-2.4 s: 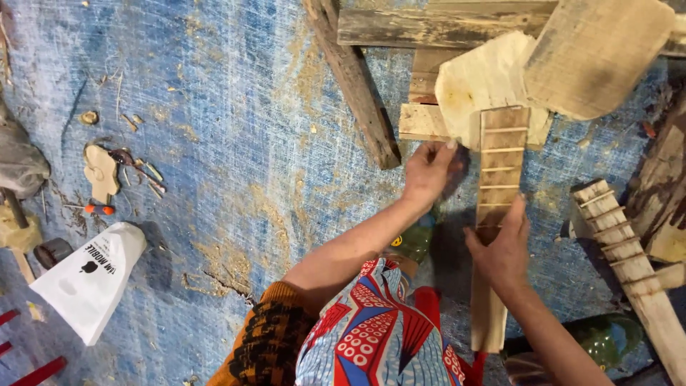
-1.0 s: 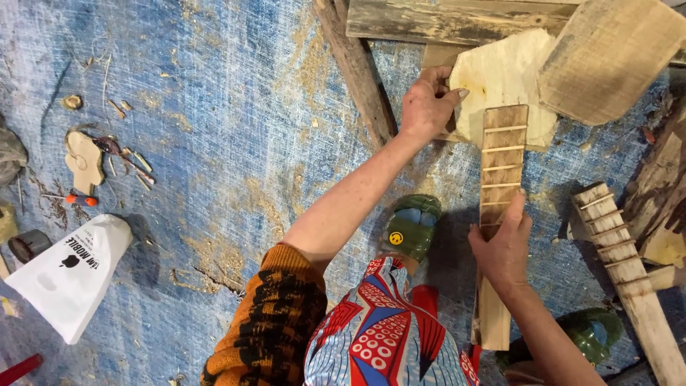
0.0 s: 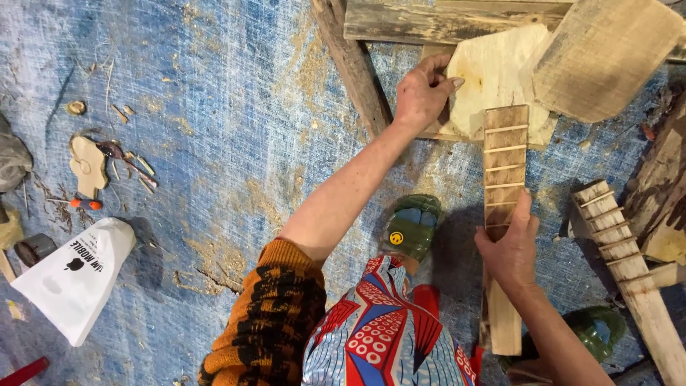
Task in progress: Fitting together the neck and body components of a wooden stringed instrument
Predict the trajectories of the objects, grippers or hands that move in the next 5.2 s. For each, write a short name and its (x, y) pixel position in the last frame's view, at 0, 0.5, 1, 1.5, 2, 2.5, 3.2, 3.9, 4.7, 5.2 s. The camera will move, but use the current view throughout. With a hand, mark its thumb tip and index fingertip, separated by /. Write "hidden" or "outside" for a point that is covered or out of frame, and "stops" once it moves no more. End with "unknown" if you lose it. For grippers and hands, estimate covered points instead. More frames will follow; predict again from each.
wooden fretboard with frets: (504, 214) (505, 216) (505, 215) (496, 221) (500, 214) (589, 226) (557, 317) outside outside outside
pale octagonal body panel: (499, 81) (497, 82) (517, 88) stops
left hand: (455, 86)/(449, 60) (453, 88)/(445, 63) (448, 108)/(440, 108) (453, 172)/(450, 172) (453, 180)/(449, 177) (415, 168)/(412, 145) (666, 230)/outside outside outside outside
right hand: (480, 233)/(525, 189) (481, 230)/(525, 190) (480, 224)/(534, 191) (465, 218)/(522, 180) (474, 211)/(518, 179) (541, 223)/(630, 171) (488, 312)/(588, 236) unknown

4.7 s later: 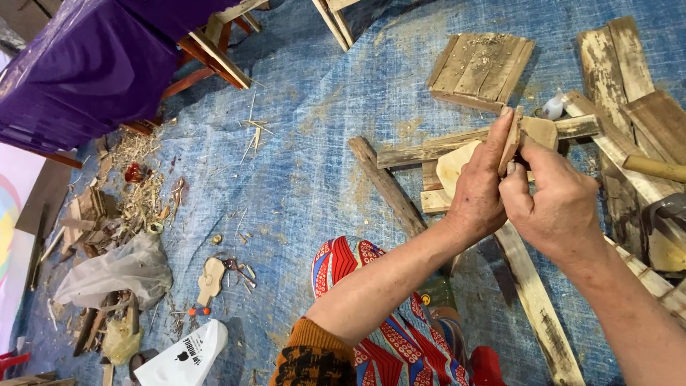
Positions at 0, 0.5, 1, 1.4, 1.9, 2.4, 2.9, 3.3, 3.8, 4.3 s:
wooden fretboard with frets: (506, 159) (506, 164) (498, 158) (500, 158) (507, 168) (505, 169) (419, 173) (373, 163) (486, 233) (508, 264)
pale stained neck plank: (533, 289) (533, 289) (533, 289) (533, 289) (533, 289) (533, 289) (533, 289) (505, 274) (524, 349) (524, 349)
left hand: (520, 170)/(512, 115) (515, 171)/(512, 117) (512, 167)/(505, 112) (515, 162)/(507, 110) (511, 171)/(510, 119) (507, 183)/(516, 118) (426, 138)/(425, 113) (368, 141)/(361, 118) (486, 193)/(477, 182) (475, 222)/(470, 221)
right hand: (521, 169)/(515, 153) (539, 161)/(524, 145) (517, 166)/(511, 141) (518, 166)/(515, 147) (544, 149)/(533, 137) (524, 157)/(538, 138) (497, 241)/(501, 229) (493, 238)/(494, 234) (486, 278)/(512, 246) (503, 294)/(531, 264)

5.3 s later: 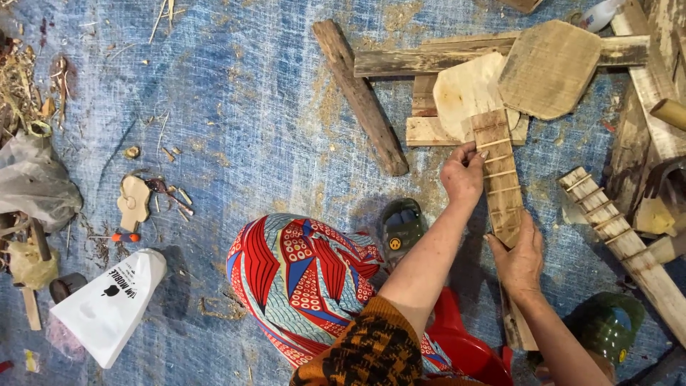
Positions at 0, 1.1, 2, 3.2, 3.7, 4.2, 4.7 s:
wooden fretboard with frets: (506, 212) (489, 218) stops
tan rounded body panel: (549, 70) (530, 78) (465, 93) (459, 102) (462, 101) stops
left hand: (485, 155)/(476, 147) (397, 68)/(398, 63) (429, 133)/(428, 129) (425, 140)/(422, 133) (426, 131)/(418, 120) (423, 127)/(419, 114) (426, 129)/(421, 96)
right hand: (486, 237)/(524, 210) (551, 106)/(552, 111) (505, 115)/(505, 116) (500, 126)/(505, 121) (512, 122)/(509, 121) (498, 135)/(503, 126) (500, 138)/(504, 130)

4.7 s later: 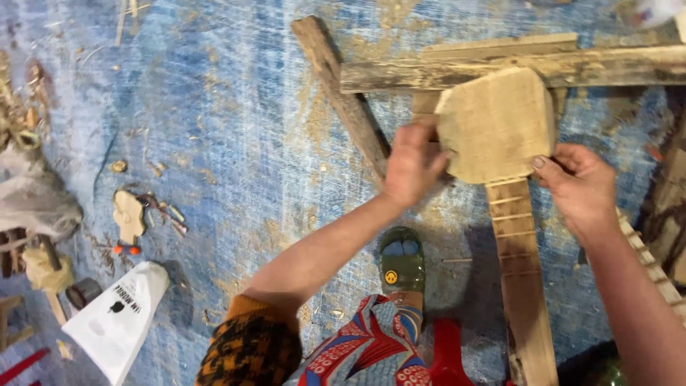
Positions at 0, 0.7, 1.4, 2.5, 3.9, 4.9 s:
tan rounded body panel: (495, 127) (488, 126) (483, 119) (487, 117) (491, 121) (497, 127)
left hand: (443, 157)/(438, 119) (465, 171)/(499, 144) (480, 163)/(495, 153) (481, 168)/(501, 145) (473, 163)/(431, 139) (481, 174)/(460, 146)
right hand: (539, 165)/(545, 153) (535, 163)/(543, 154) (508, 171)/(528, 161) (511, 175)/(531, 162) (500, 161)/(540, 133) (522, 178)/(535, 145)

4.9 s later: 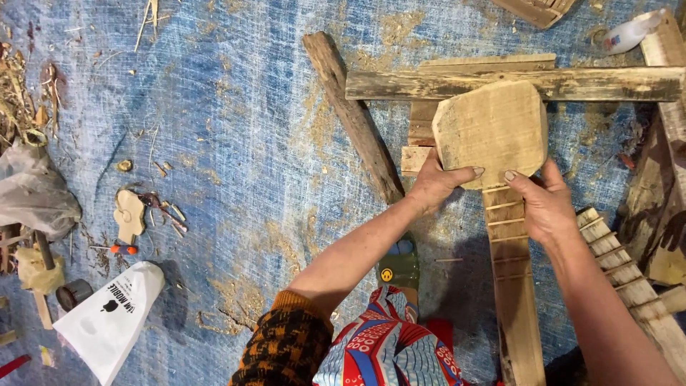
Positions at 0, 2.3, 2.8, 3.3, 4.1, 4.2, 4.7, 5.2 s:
wooden fretboard with frets: (513, 279) hidden hidden (589, 300) (582, 306) (585, 309) (587, 319) (598, 330)
pale octagonal body panel: hidden hidden hidden (602, 133) (616, 134) (618, 135) (650, 144) (682, 146)
tan rounded body panel: (490, 134) hidden hidden (642, 157) (663, 163) (668, 164) outside outside
long weathered plank: (514, 81) (514, 81) (514, 81) (514, 81) (514, 81) (514, 81) (514, 81) (574, 188)
square slatted wooden block: (423, 129) (477, 127) (494, 132) (493, 132) (390, 118) (326, 117) (268, 158) (268, 158)
left hand: (475, 175)/(456, 151) (431, 119)/(410, 118) (435, 130)/(428, 132) (420, 137)/(418, 152) (337, 158)/(345, 148) (294, 164)/(298, 144) (347, 204)/(345, 193) (475, 256)/(482, 212)

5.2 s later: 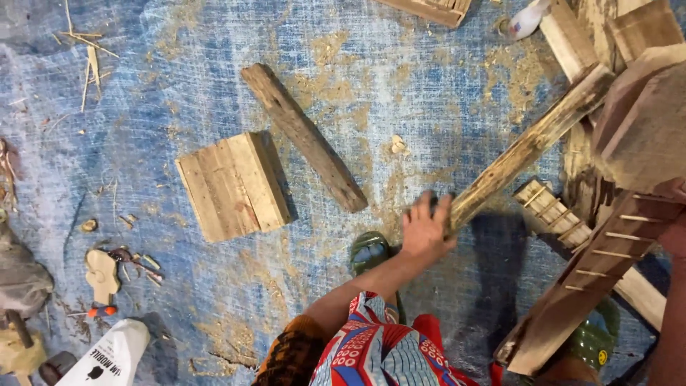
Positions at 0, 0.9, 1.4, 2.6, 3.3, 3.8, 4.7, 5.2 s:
wooden fretboard with frets: (584, 279) (516, 252) (508, 246) (474, 244) stops
pale octagonal body panel: (616, 91) (491, 68) (469, 76) hidden hidden hidden hidden hidden
tan rounded body panel: (654, 129) (511, 114) (493, 113) (433, 118) (433, 117) (432, 119) (430, 116) (431, 113)
long weathered plank: (525, 150) (419, 124) (411, 141) (470, 115) stops
short dark wooden beam: (304, 137) (304, 137) (282, 155) stops
left hand: (453, 234)/(449, 191) (358, 134)/(351, 113) (368, 206)/(350, 164) (406, 152)/(390, 137) (405, 148)/(392, 120) (411, 149)/(389, 127) (403, 144)/(388, 123) (403, 145)/(389, 123)
right hand: (682, 189)/(664, 184) (523, 158)/(521, 133) (506, 156)/(502, 130) (449, 153)/(471, 109) (456, 145)/(472, 104) (454, 150)/(478, 115) (457, 177)/(462, 152) (455, 173)/(459, 152)

